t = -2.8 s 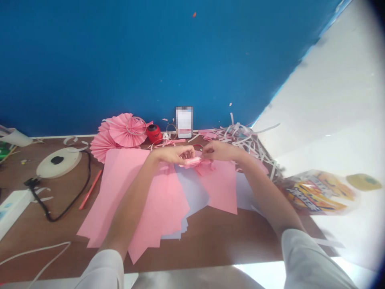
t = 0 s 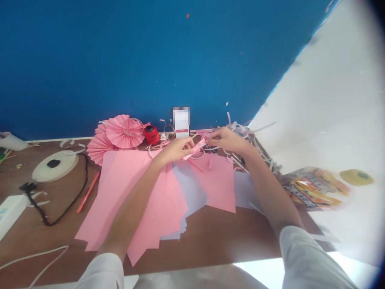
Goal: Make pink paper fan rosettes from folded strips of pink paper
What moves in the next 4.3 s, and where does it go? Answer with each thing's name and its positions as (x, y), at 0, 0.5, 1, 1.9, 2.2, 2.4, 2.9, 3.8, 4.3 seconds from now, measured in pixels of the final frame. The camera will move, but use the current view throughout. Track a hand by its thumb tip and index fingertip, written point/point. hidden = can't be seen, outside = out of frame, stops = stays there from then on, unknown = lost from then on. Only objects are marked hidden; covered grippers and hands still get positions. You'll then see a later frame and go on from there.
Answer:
pleated pink paper fan: (195, 149) (192, 141) (191, 142) (198, 150) (199, 150) (198, 151) (199, 148) (191, 149) (190, 143)
left hand: (197, 151)/(194, 150) (193, 145)/(196, 138) (195, 144)/(197, 142) (200, 151)/(204, 143) (202, 152)/(207, 143) (203, 151)/(206, 144) (202, 147)/(205, 142) (188, 144)/(183, 139) (186, 137)/(185, 134)
right hand: (206, 142)/(214, 148) (204, 145)/(202, 149) (207, 142)/(206, 146) (208, 139)/(209, 142) (208, 140)/(209, 142) (207, 140)/(210, 142) (204, 145)/(202, 145) (199, 143)/(201, 148) (201, 143)/(198, 141)

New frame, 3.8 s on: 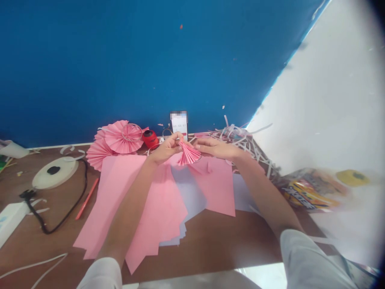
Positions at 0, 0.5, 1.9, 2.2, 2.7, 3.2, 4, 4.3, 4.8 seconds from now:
pleated pink paper fan: (188, 153) (187, 147) (188, 156) (188, 156) (188, 162) (190, 166) (182, 164) (180, 158) (185, 156)
left hand: (185, 148)/(181, 144) (183, 141)/(182, 138) (194, 159)/(189, 160) (191, 158)/(190, 158) (196, 155)/(194, 158) (189, 164)/(198, 160) (191, 154)/(192, 156) (185, 145)/(186, 147) (182, 144)/(184, 143)
right hand: (195, 147)/(198, 152) (198, 147)/(195, 145) (199, 157)/(195, 154) (198, 149)/(197, 151) (199, 148)/(198, 150) (201, 148)/(200, 151) (196, 150)/(194, 154) (200, 140)/(199, 143) (202, 140)/(201, 141)

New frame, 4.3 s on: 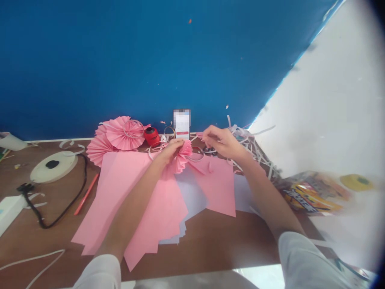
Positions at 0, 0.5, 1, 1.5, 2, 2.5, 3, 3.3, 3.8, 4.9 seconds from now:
pleated pink paper fan: (182, 157) (187, 155) (187, 154) (186, 155) (186, 155) (185, 155) (189, 154) (194, 152) (199, 147) (182, 160)
left hand: (188, 144)/(189, 146) (184, 143)/(186, 141) (185, 145)/(187, 141) (186, 145)/(187, 142) (186, 145)/(187, 141) (187, 146)/(187, 143) (180, 140)/(182, 142) (183, 141)/(184, 141) (184, 144)/(186, 145) (191, 141)/(184, 148)
right hand: (204, 139)/(203, 142) (205, 139)/(203, 141) (207, 136)/(208, 143) (203, 139)/(204, 143) (209, 138)/(206, 143) (212, 136)/(214, 138) (217, 136)/(213, 135) (218, 135)/(220, 137) (215, 137)/(215, 134) (197, 142)/(194, 138)

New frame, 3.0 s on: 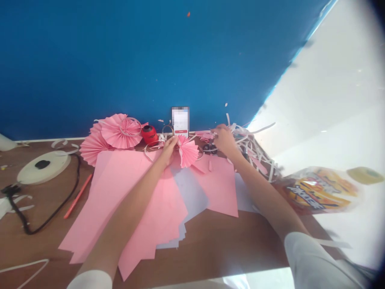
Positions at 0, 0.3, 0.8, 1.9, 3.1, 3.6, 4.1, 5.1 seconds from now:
pleated pink paper fan: (187, 152) (193, 150) (197, 145) (181, 157) (174, 160) (172, 155) (170, 150) (176, 160)
left hand: (178, 138)/(180, 140) (181, 139)/(182, 139) (183, 141)/(184, 143) (189, 137)/(183, 145) (189, 141)/(190, 145) unknown
right hand: (215, 133)/(212, 133) (217, 133)/(219, 135) (213, 135)/(214, 131) (196, 138)/(192, 133) (194, 144)/(184, 135) (185, 156)/(189, 154) (187, 157)/(193, 162) (195, 143)/(186, 136)

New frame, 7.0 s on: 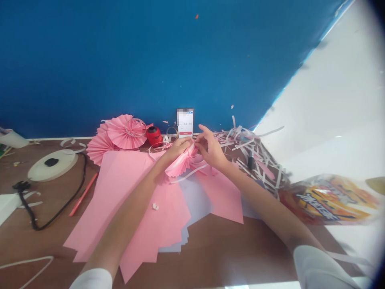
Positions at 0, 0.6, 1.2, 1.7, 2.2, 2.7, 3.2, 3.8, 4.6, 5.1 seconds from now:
pleated pink paper fan: (180, 162) (186, 162) (188, 162) (188, 158) (187, 161) (199, 141) (204, 140) (206, 145) stops
left hand: (193, 141)/(193, 147) (195, 142)/(190, 149) (194, 140)/(189, 148) (191, 137)/(187, 145) (198, 142)/(192, 149) (189, 150)/(186, 149) (191, 142)/(189, 142) (195, 143)/(194, 145) (191, 148)/(191, 139) (193, 146)/(192, 143)
right hand: (198, 144)/(199, 126) (200, 142)/(201, 125) (200, 143)/(199, 135) (197, 141)/(196, 133) (200, 140)/(202, 143) (216, 128)/(217, 132) (225, 129)/(225, 125) (197, 148)/(193, 142) stops

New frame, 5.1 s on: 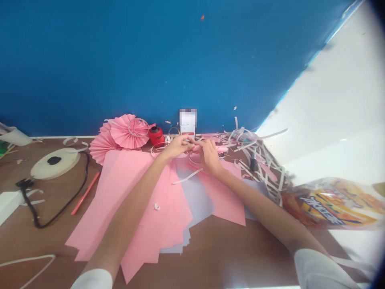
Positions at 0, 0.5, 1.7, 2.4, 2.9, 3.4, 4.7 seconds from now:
pleated pink paper fan: (209, 148) (208, 146) (199, 146) (198, 146) (197, 146) stops

